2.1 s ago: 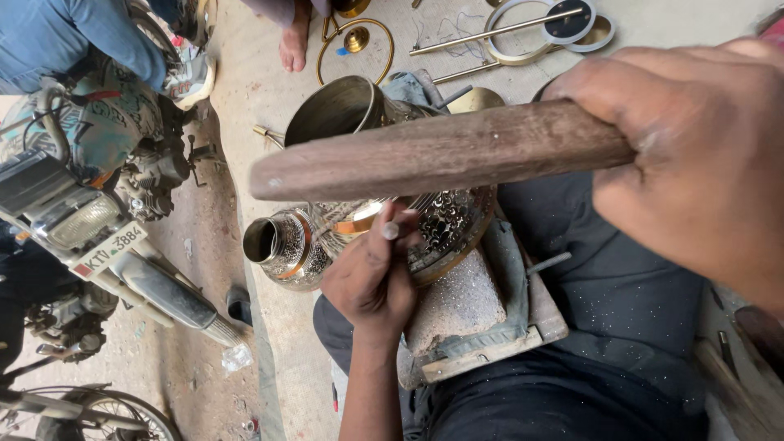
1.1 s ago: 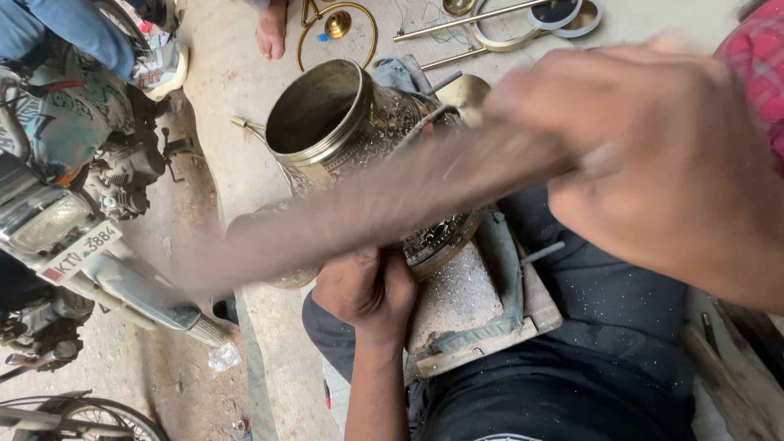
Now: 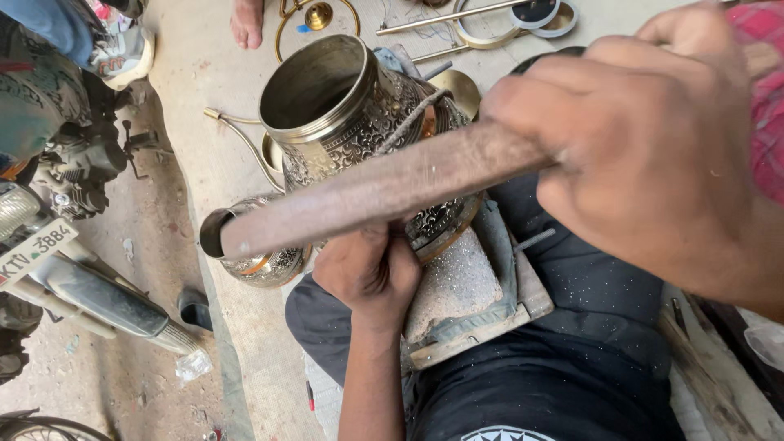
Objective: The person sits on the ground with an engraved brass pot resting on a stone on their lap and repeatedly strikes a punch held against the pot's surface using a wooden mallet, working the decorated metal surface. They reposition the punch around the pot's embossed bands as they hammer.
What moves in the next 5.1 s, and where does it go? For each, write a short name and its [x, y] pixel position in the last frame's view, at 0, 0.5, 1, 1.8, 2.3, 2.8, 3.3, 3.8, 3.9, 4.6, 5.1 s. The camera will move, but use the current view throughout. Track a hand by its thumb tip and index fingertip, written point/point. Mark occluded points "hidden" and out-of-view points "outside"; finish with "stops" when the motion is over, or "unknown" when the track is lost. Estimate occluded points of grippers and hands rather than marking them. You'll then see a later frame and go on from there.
wooden stick mallet: [423, 175] [478, 150] [599, 145] [615, 143] [668, 129] [534, 163] [593, 123] [554, 152] [510, 147] [665, 76] [498, 135]
small metal punch: hidden [375, 206] [443, 172] [490, 191] [491, 177] [488, 175] [485, 174] [480, 180] [473, 182] [458, 162] [451, 164]
left hand: [384, 218]/[384, 178] [379, 220]/[362, 192] [454, 206]/[451, 146] [429, 224]/[497, 174] [449, 206]/[503, 154] [454, 200]/[501, 148] [438, 203]/[492, 152] [423, 218]/[481, 165] [439, 194]/[486, 148] [440, 177]/[467, 130] [419, 181]/[461, 132]
right hand: [520, 135]/[491, 96] [563, 160]/[529, 135] [558, 239]/[585, 194] [580, 210]/[585, 181] [592, 179]/[612, 147] [595, 172]/[601, 152] [587, 172]/[600, 145] [576, 185]/[577, 179] [594, 184]/[581, 161] [584, 126]/[594, 99] [591, 116]/[597, 93]

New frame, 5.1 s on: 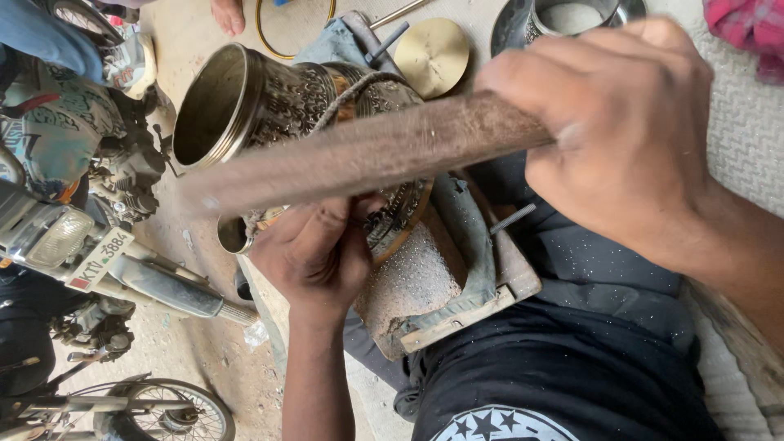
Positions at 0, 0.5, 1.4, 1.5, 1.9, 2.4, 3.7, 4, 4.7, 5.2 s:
wooden stick mallet: [398, 147] [365, 108] [399, 97] [397, 39] [533, 40] [383, 49] [372, 115] [326, 95] outside outside
small metal punch: [363, 181] [358, 183] [337, 178] [339, 168] [342, 175] [331, 167] [330, 180] [326, 173] [295, 172] [286, 164]
left hand: [344, 197]/[351, 157] [344, 199]/[348, 162] [333, 184]/[327, 149] [335, 185]/[327, 139] [337, 194]/[332, 150] [328, 182]/[315, 143] [325, 194]/[303, 144] [324, 197]/[306, 146] [312, 183]/[265, 149] [306, 180]/[261, 141]
right hand: [501, 108]/[491, 88] [487, 119]/[482, 76] [517, 79]/[491, 66] [513, 73]/[484, 52] [529, 105]/[489, 68] [539, 75]/[501, 36] [517, 81]/[461, 34] [491, 86]/[446, 30] outside [435, 30]/outside

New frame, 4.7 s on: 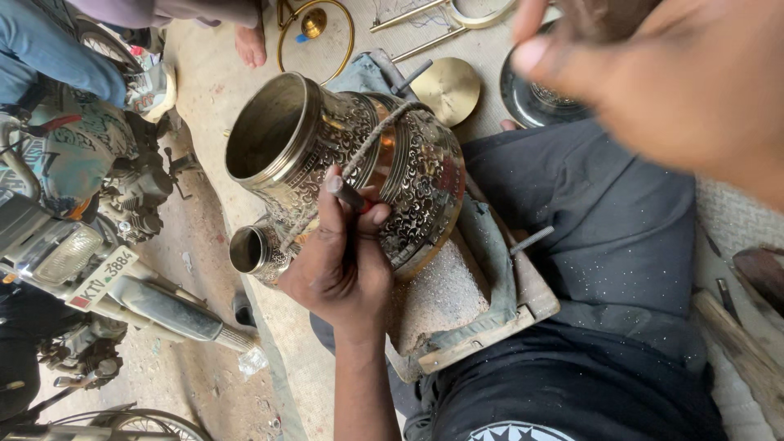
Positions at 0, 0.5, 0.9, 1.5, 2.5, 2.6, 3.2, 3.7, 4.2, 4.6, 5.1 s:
wooden stick mallet: [606, 15] [320, 27] [319, 38] [393, 110] outside [471, 104] [457, 95] [460, 105] [485, 114] [460, 105] [447, 52]
small metal punch: [349, 196] [343, 188] [344, 187] [348, 188] [390, 152] [389, 160] [388, 148] [391, 153] [318, 210] [245, 163] [234, 204]
left hand: [360, 206]/[330, 175] [356, 203]/[326, 167] [353, 214]/[332, 168] [358, 218]/[339, 170] [386, 186]/[387, 125] [380, 189]/[385, 124] [382, 185]/[386, 125] [381, 189]/[389, 128] [317, 200]/[280, 154] [236, 133]/[224, 109] [237, 199]/[220, 176]
right hand: [520, 55]/[525, 46] [498, 80]/[437, 13] [545, 81]/[490, 47] [539, 105]/[483, 60] [550, 82]/[554, 52] [554, 86]/[533, 62] [552, 105]/[532, 82] [548, 123]/[526, 83] [542, 166]/[533, 116] [478, 169]/[476, 166] [469, 95]/[458, 110]

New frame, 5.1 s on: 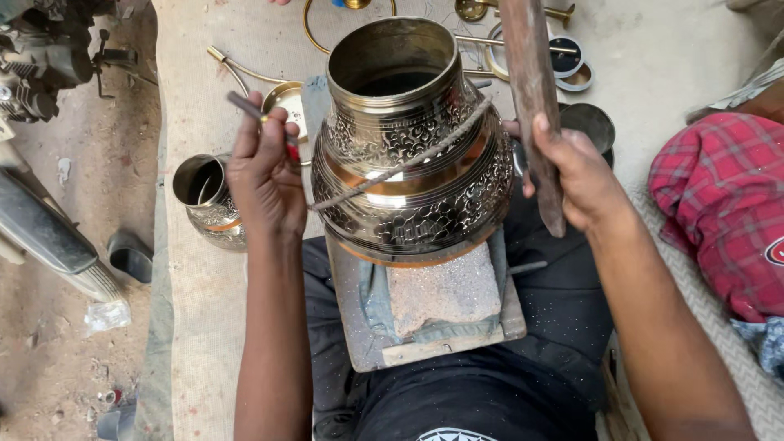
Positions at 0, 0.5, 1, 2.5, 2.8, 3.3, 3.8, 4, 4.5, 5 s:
wooden stick mallet: [532, 80] [616, 185] [667, 171] [751, 226] [631, 204] [744, 207] [631, 194] [622, 198] [728, 198] [687, 180]
small metal punch: [263, 121] [469, 192] [524, 221] [513, 233] [507, 234] [496, 236] [490, 234] [487, 234] [481, 233] [460, 231]
left hand: [275, 117]/[258, 86] [462, 218]/[466, 164] [472, 239]/[530, 201] [474, 240]/[507, 217] [472, 240]/[506, 219] [461, 242]/[483, 222] [449, 238]/[464, 225] [452, 231]/[476, 217] [440, 234]/[462, 221] [434, 243]/[441, 231]
right hand: [540, 123]/[509, 133] [577, 238]/[583, 217] [632, 226]/[685, 194] [667, 217]/[691, 186] [669, 210]/[699, 191] [658, 210]/[689, 196] [680, 199]/[695, 191] [662, 211]/[700, 181] [662, 210]/[678, 174] [647, 207]/[621, 174]

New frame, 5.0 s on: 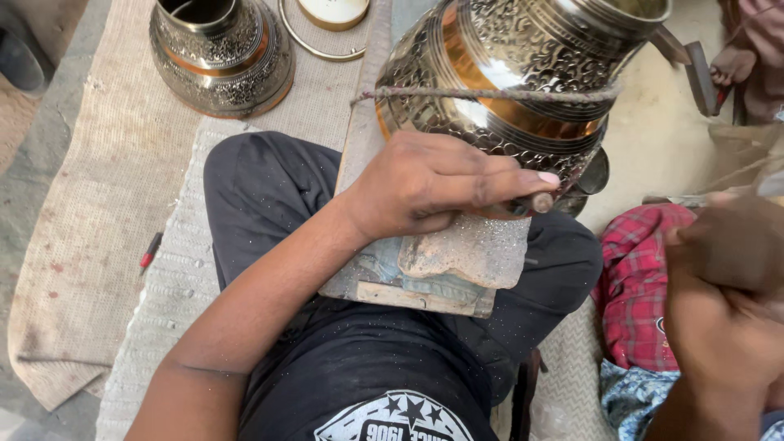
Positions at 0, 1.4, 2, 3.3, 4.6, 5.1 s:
wooden stick mallet: [735, 245] [572, 205] [525, 208] [484, 189] [482, 197] [438, 192]
left hand: [490, 203]/[524, 193] [440, 196]/[475, 175] [396, 190]/[411, 173] [377, 166]/[382, 144] [413, 150]/[422, 151] [361, 158]/[366, 156]
right hand: [675, 255]/[687, 217] [641, 214]/[655, 191] [660, 224]/[654, 182] [630, 212]/[640, 136] [628, 212]/[640, 135] [603, 197]/[626, 128]

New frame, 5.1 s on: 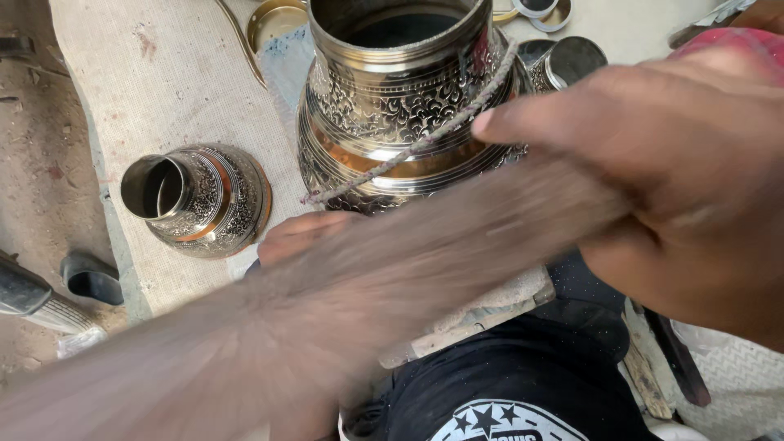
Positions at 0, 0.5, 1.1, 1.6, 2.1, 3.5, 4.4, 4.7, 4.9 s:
wooden stick mallet: [392, 282] [382, 287] [546, 136] [462, 271] [477, 292] [512, 225] [510, 290] [496, 279] [501, 293]
small metal punch: hidden hidden [387, 260] hidden hidden [388, 276] hidden hidden hidden
left hand: [347, 235]/[351, 228] [352, 211]/[347, 203] [379, 234]/[393, 228] [371, 245]/[376, 238] [397, 261]/[390, 246] [386, 265]/[390, 252] [391, 277]/[381, 248] [374, 262]/[378, 254] [384, 259]/[390, 247]
right hand: [543, 184]/[510, 134] [543, 178]/[501, 136] [597, 187]/[621, 145] [589, 189]/[567, 173] [567, 226]/[583, 186] [616, 233]/[595, 171] [607, 205]/[587, 194] [608, 203]/[586, 194] [606, 215]/[594, 200]

